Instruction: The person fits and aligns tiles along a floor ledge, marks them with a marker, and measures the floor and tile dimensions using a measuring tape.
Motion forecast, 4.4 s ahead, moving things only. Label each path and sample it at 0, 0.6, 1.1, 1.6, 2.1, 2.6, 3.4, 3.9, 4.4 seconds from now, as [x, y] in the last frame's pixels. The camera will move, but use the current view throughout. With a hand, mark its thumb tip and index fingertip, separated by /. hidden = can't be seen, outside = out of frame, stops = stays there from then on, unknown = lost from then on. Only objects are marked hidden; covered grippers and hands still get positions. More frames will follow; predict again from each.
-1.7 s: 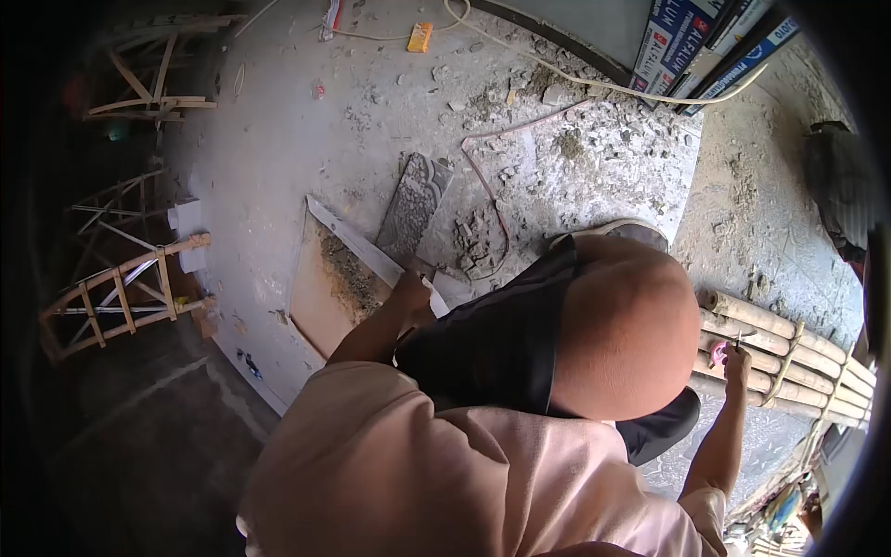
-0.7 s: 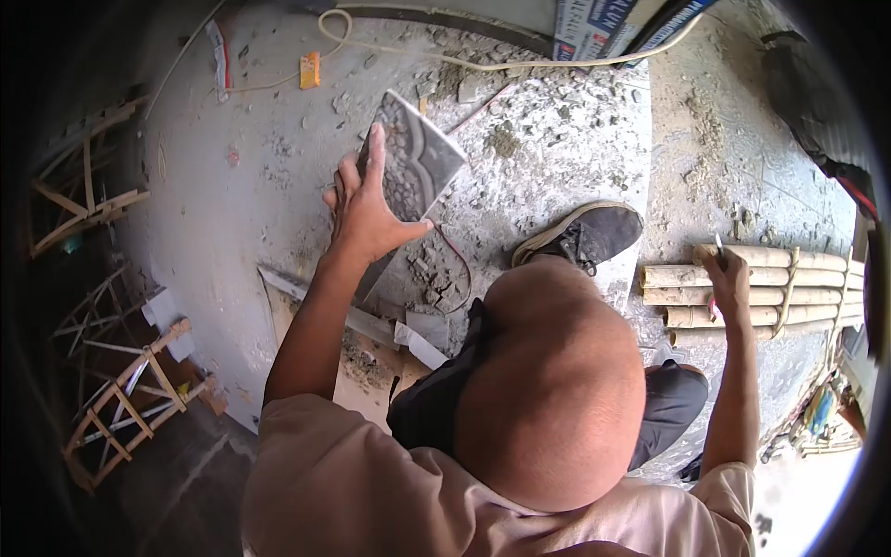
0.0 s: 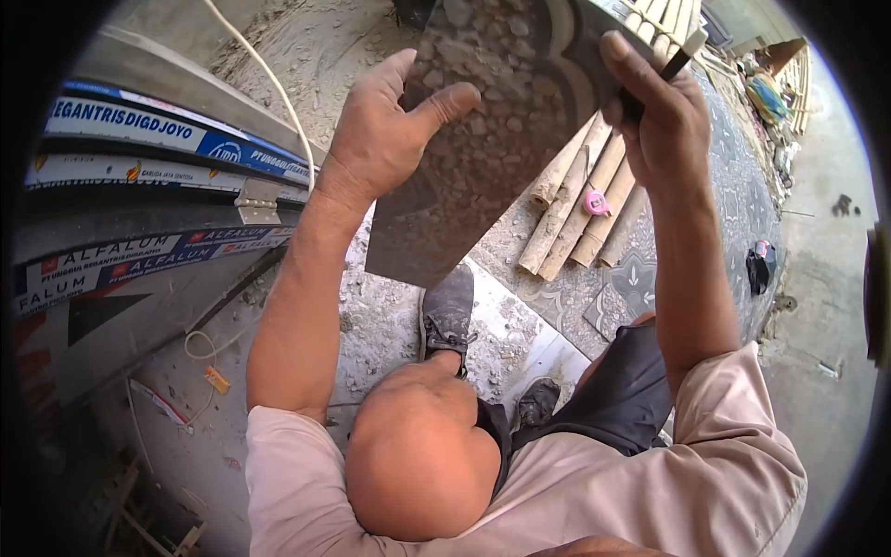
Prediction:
pebble-patterned cut tile strip: [480, 118] [518, 168] [511, 148] [524, 217] [532, 268] [511, 283] [496, 280] [489, 285] [483, 272]
black marker with white cap: [679, 58] [618, 254] [586, 264] [607, 292] [621, 313] [581, 312] [561, 306] stops
left hand: [480, 99]/[433, 70] [433, 104]/[429, 102] [438, 49]/[475, 61] unknown
right hand: [617, 45]/[594, 55] [599, 249]/[597, 244] [580, 257]/[584, 241] unknown

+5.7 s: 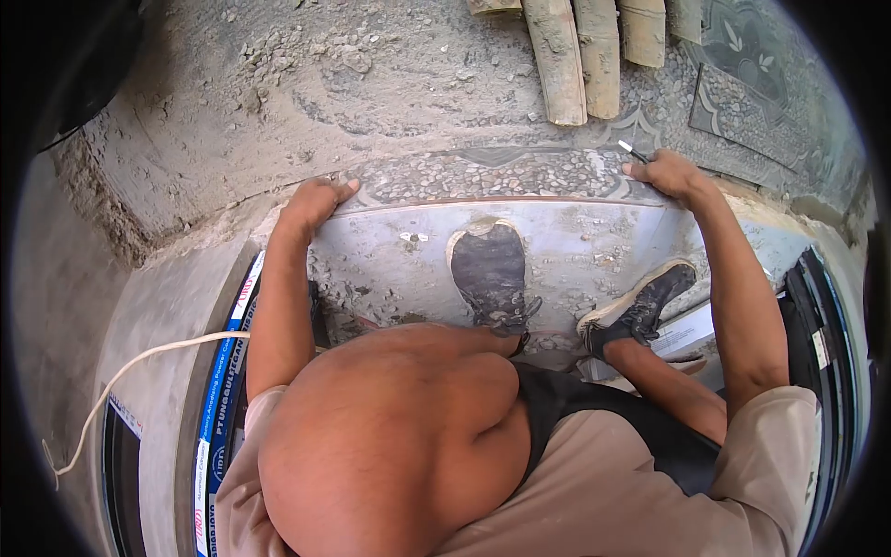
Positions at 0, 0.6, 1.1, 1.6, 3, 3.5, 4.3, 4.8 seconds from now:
pebble-patterned cut tile strip: [494, 175] [525, 53] [590, 51] [592, 43] [586, 42] [585, 47] [551, 45] [515, 172]
black marker with white cap: [633, 152] [766, 91] [788, 105] [793, 94] [785, 66] [782, 67] [765, 73] [704, 151]
left hand: [354, 186]/[340, 199] [283, 92]/[299, 78] [531, 150]/[542, 134] [476, 131]/[489, 141] [391, 139]/[402, 152] [356, 143]/[368, 150] [328, 80]/[353, 81] [327, 184]/[327, 194]
right hand: [625, 170]/[649, 183] [742, 101]/[726, 103] [763, 96]/[754, 106] [767, 93]/[753, 90] [762, 73]/[743, 64] [759, 75]/[740, 68] [741, 79]/[729, 73] [689, 169]/[687, 179]

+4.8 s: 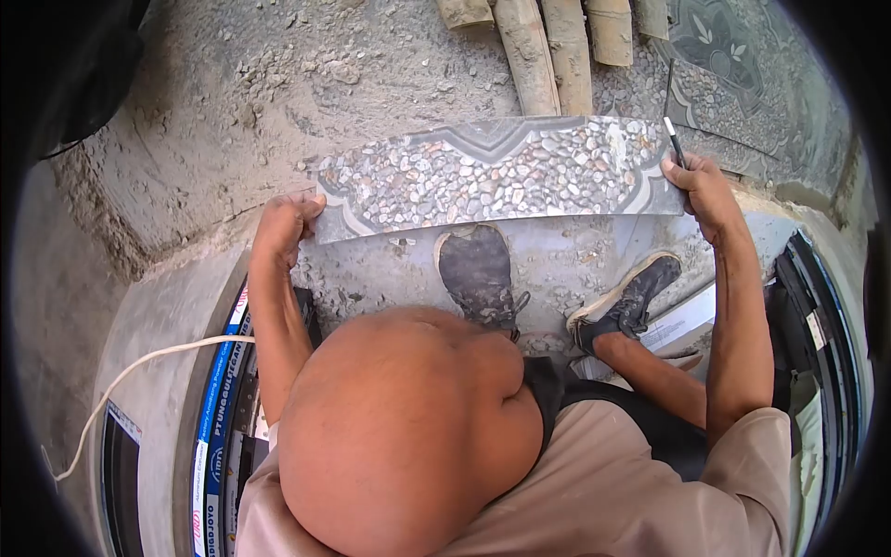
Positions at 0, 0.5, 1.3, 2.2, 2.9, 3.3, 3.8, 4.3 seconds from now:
pebble-patterned cut tile strip: [494, 174] [492, 171] [499, 173] [506, 179] [471, 176] [502, 177] [506, 175] [496, 178]
black marker with white cap: [675, 142] [637, 144] [628, 137] stops
left hand: [320, 193]/[320, 202] [350, 188]/[340, 198] [354, 185]/[347, 198] [338, 191]/[335, 204] [342, 203]/[341, 202] [343, 203]/[346, 205] [339, 202]/[342, 204] [338, 202]/[338, 204]
right hand: [662, 161]/[661, 170] [632, 169]/[647, 182] [626, 168]/[646, 179] [616, 171]/[635, 178] [615, 169]/[629, 167] [615, 170]/[635, 178] stops

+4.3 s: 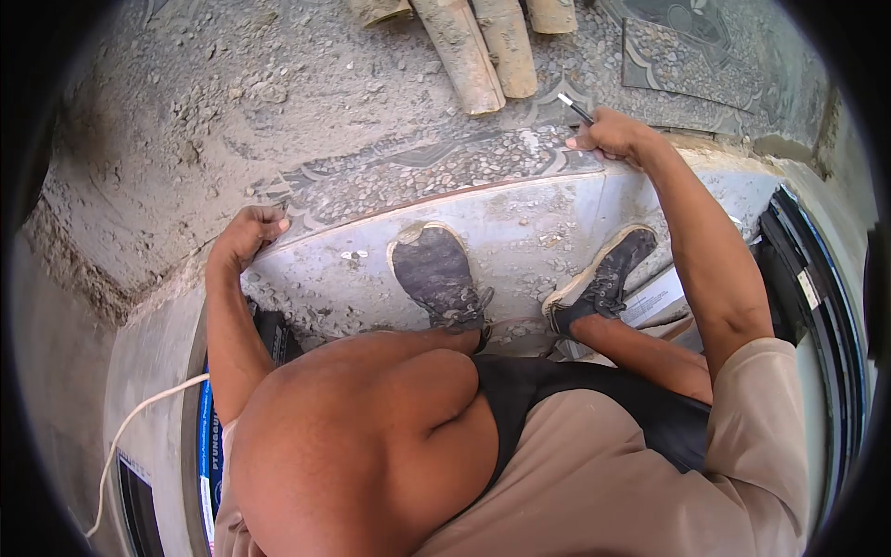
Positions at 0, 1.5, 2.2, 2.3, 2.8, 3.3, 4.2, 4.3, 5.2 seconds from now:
pebble-patterned cut tile strip: [439, 174] [743, 162] [713, 94] [704, 85] [707, 83] [688, 69] [724, 95] [747, 110] [838, 251]
pebble-patterned cut tile strip: [689, 70] [689, 70] [689, 70] [689, 70] [689, 70] [689, 70] [689, 70] [689, 70] [736, 44]
black marker with white cap: [576, 109] [804, 191] [776, 111] [767, 101] [766, 98] [755, 84] [846, 171] hidden hidden
left hand: [287, 225]/[289, 226] [634, 141]/[641, 68] [635, 78]/[631, 61] [623, 69]/[620, 54] [646, 65]/[638, 46] [653, 78]/[619, 46] [635, 155]/[619, 143] [611, 159]/[596, 151] [729, 523]/[747, 517]
right hand: [568, 144]/[589, 150] [791, 204]/[788, 206] [768, 117]/[762, 118] [761, 109]/[757, 106] [761, 104]/[758, 102] [750, 86]/[749, 91] [832, 160]/[827, 141] unknown

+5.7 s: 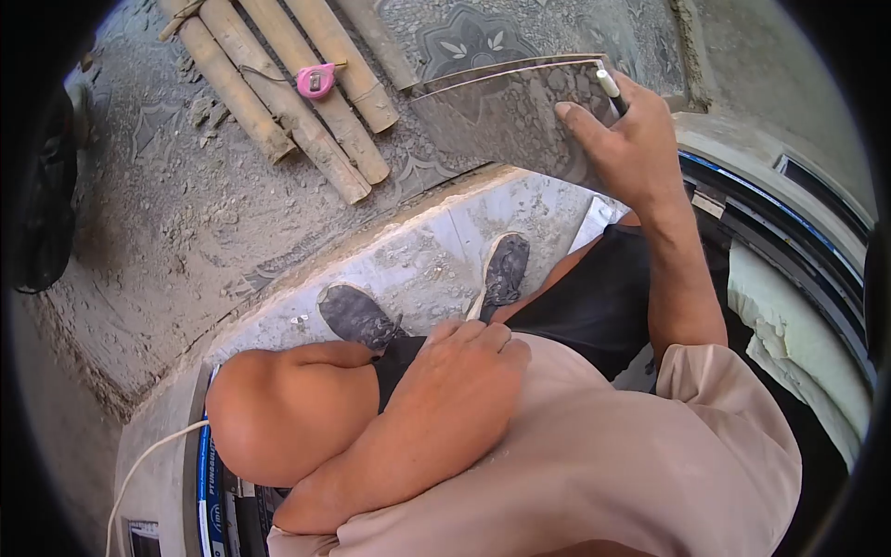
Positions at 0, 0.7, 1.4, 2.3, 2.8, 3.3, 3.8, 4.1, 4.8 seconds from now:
pebble-patterned cut tile strip: [512, 118] [520, 105] [521, 106] [526, 142] [565, 201] [579, 209] [534, 133] [510, 127] [490, 120]
pebble-patterned cut tile strip: [508, 64] [490, 87] [506, 103] [522, 67] [538, 98] [569, 100] [534, 124] [522, 133] [498, 150]
black marker with white cap: [611, 91] [581, 114] [598, 150] [637, 92] [653, 151] [773, 279] [643, 80] [599, 78] [571, 73]
left hand: [514, 382]/[503, 373] [527, 359]/[501, 361] [501, 340]/[475, 340] [523, 392]/[516, 370] [482, 318]/[464, 305] [377, 154]/[379, 158] [433, 163]/[425, 166] [434, 158]/[431, 158] [415, 147]/[413, 150]
right hand: [568, 112]/[579, 92] [566, 126]/[570, 99] [562, 139]/[563, 112] [578, 120]/[584, 114] [623, 181]/[631, 163] [721, 268]/[717, 247] [626, 94]/[635, 94] [585, 91]/[594, 92] [560, 85]/[572, 91]

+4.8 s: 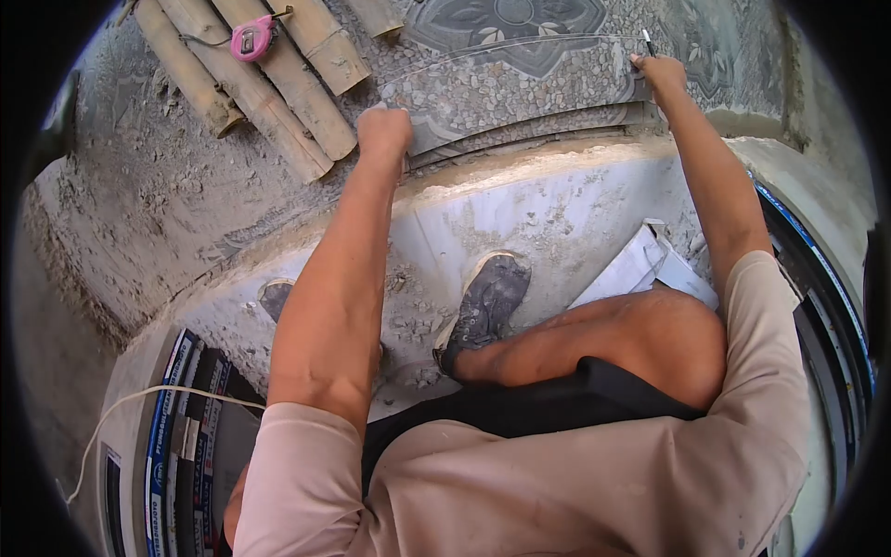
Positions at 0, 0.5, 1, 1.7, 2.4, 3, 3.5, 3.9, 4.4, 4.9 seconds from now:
pebble-patterned cut tile strip: [518, 86] [532, 115] [542, 157] [525, 161] stops
black marker with white cap: [649, 45] [670, 63] [652, 103] [645, 111] [643, 112] [639, 113] [640, 112] [645, 109] [652, 109] [652, 106]
left hand: [400, 113]/[400, 117] [406, 129]/[404, 142] [423, 172]/[410, 185] [427, 208]/[419, 185] [411, 191]/[411, 187] [414, 194]/[415, 191] [412, 200]/[408, 193] [412, 200]/[413, 196] [412, 199]/[409, 196] [414, 201]/[406, 198]
right hand: [631, 58]/[647, 69] [654, 76]/[671, 89] [646, 122]/[665, 127] [641, 136]/[665, 130] [640, 133]/[655, 137] [636, 134]/[652, 138] [636, 134]/[648, 137] [639, 131]/[652, 135] [644, 130]/[659, 134] [646, 130]/[660, 131]

